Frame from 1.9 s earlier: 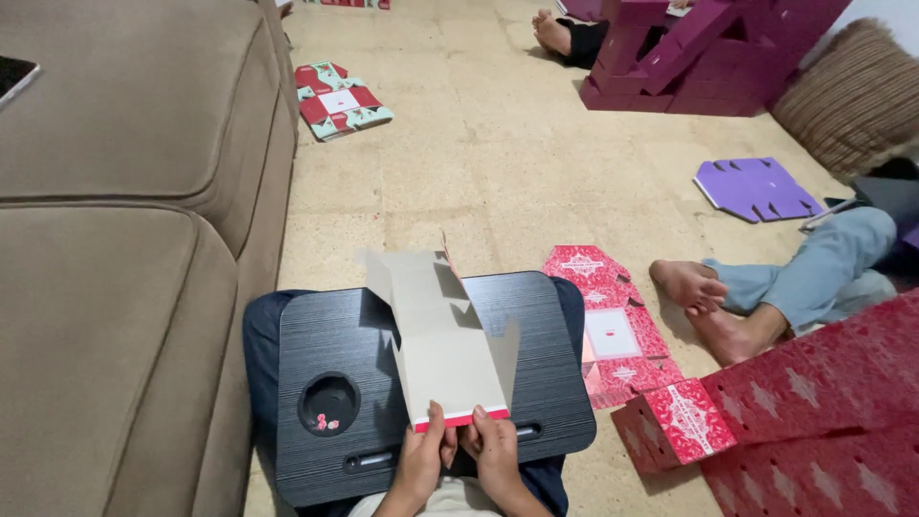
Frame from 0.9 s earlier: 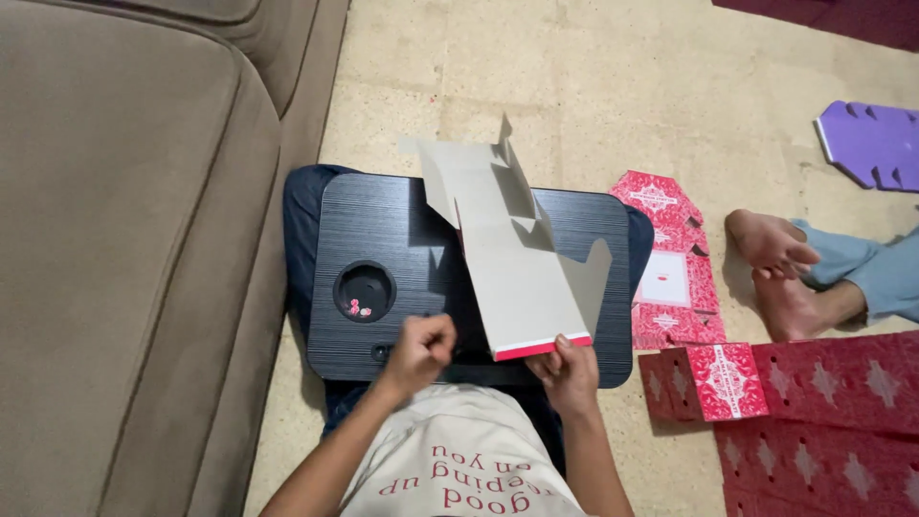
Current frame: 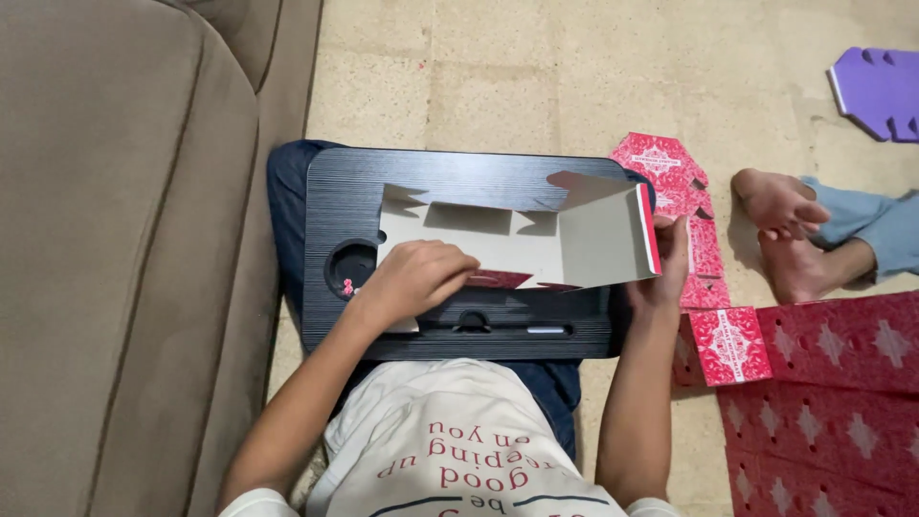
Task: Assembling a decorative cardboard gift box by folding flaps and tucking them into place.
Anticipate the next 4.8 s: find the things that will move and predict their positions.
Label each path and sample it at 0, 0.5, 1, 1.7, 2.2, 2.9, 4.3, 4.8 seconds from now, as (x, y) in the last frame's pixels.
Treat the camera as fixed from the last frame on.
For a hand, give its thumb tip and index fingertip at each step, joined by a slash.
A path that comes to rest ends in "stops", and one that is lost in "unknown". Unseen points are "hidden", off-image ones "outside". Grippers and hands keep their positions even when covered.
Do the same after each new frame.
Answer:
red patterned cardboard gift box: (510, 251) (523, 198) (500, 216) (483, 248) (486, 263) (488, 238) (485, 295) (486, 289)
left hand: (471, 273)/(475, 268) (455, 186)/(461, 165) (493, 248)/(456, 186) (504, 296)/(480, 257) (515, 303)/(494, 258) (443, 242)/(472, 247) (493, 279)/(492, 276) (497, 282)/(506, 274)
right hand: (685, 218)/(649, 227) (527, 328)/(500, 336) (560, 363)/(529, 318) (556, 315)/(563, 327) (530, 302)/(529, 316) (578, 296)/(608, 250) (528, 292)/(558, 263) (550, 281)/(594, 262)

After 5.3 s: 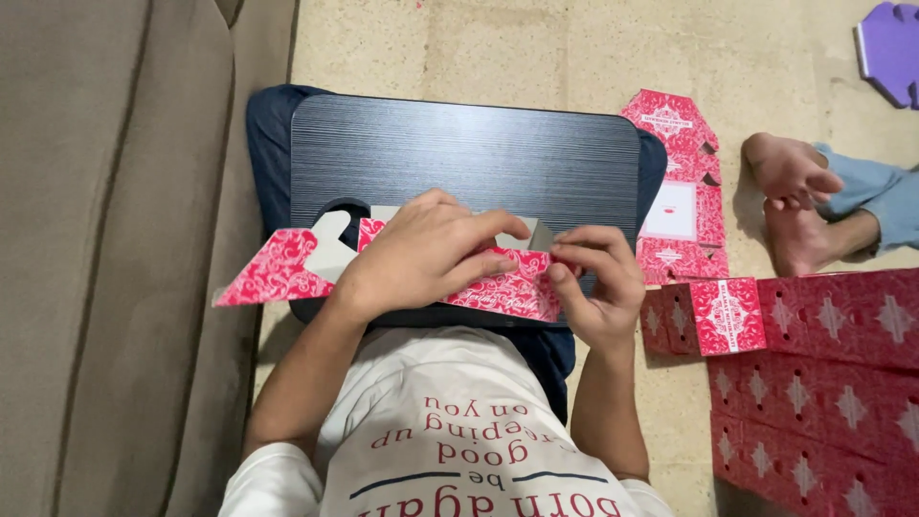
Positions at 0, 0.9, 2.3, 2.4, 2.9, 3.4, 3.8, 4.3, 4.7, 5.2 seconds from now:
red patterned cardboard gift box: (481, 273) (512, 186) (510, 231) (513, 228) (504, 221) (517, 222) (522, 224) (511, 222) (515, 214) (530, 217)
left hand: (511, 260)/(519, 237) (555, 310)/(537, 284) (425, 231)/(454, 220) (435, 244)/(462, 232) (439, 256)/(464, 241) (468, 268)/(493, 249) (477, 276)/(498, 258) (486, 263)/(517, 250) (491, 259)/(522, 248) (505, 307)/(527, 263)
right hand: (545, 268)/(553, 251) (543, 262)/(554, 243) (625, 277)/(614, 292) (601, 285)/(595, 299) (558, 292)/(562, 308) (547, 291)/(551, 312) (555, 297)/(561, 316) (550, 269)/(549, 279) (544, 267)/(552, 236) (558, 250)/(560, 254)

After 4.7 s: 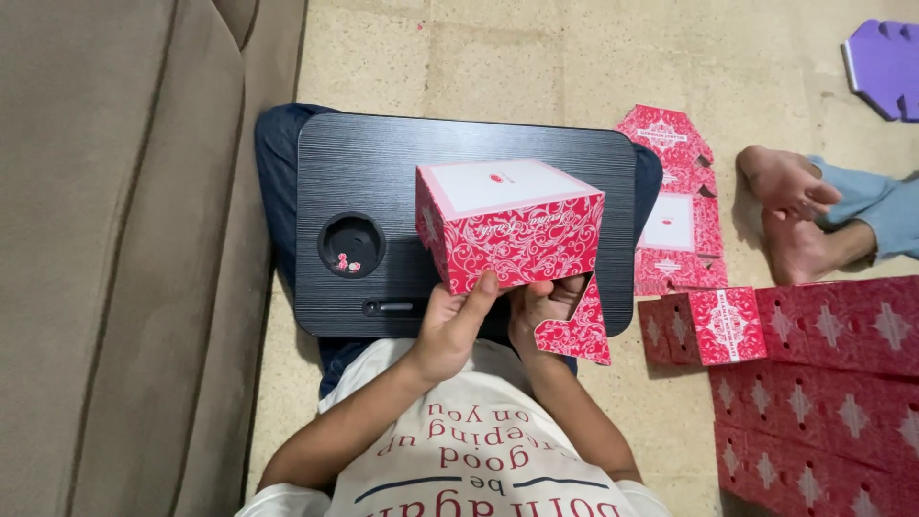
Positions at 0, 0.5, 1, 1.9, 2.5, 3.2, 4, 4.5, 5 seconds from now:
red patterned cardboard gift box: (513, 227) (528, 229) (546, 224) (513, 171) (505, 179) (522, 187) (548, 192) (532, 164) (504, 212)
left hand: (490, 270)/(520, 259) (504, 317)/(525, 274) (480, 319)/(444, 206) (450, 230)/(409, 197) (427, 222)/(420, 214) (467, 246)/(392, 200) (518, 230)/(499, 223) (530, 230)/(508, 225) (446, 189)/(416, 143)
right hand: (542, 278)/(549, 248) (556, 262)/(558, 266) (606, 246)/(595, 254) (509, 286)/(522, 262) (540, 284)/(547, 271) (530, 241)/(532, 228) (590, 213)/(623, 182) (555, 243)/(555, 207) (541, 212)/(538, 203)

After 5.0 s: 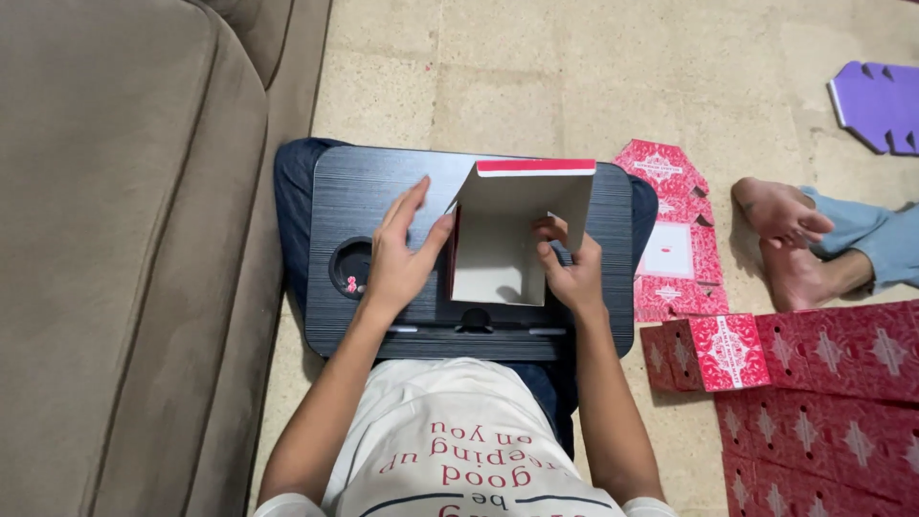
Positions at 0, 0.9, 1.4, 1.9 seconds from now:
left hand: (451, 219)/(424, 177) (468, 234)/(464, 214) (461, 242)/(461, 221) (450, 236)/(456, 219)
right hand: (540, 241)/(538, 232) (564, 243)/(577, 223) (570, 247)/(569, 238) (569, 250)/(567, 245)

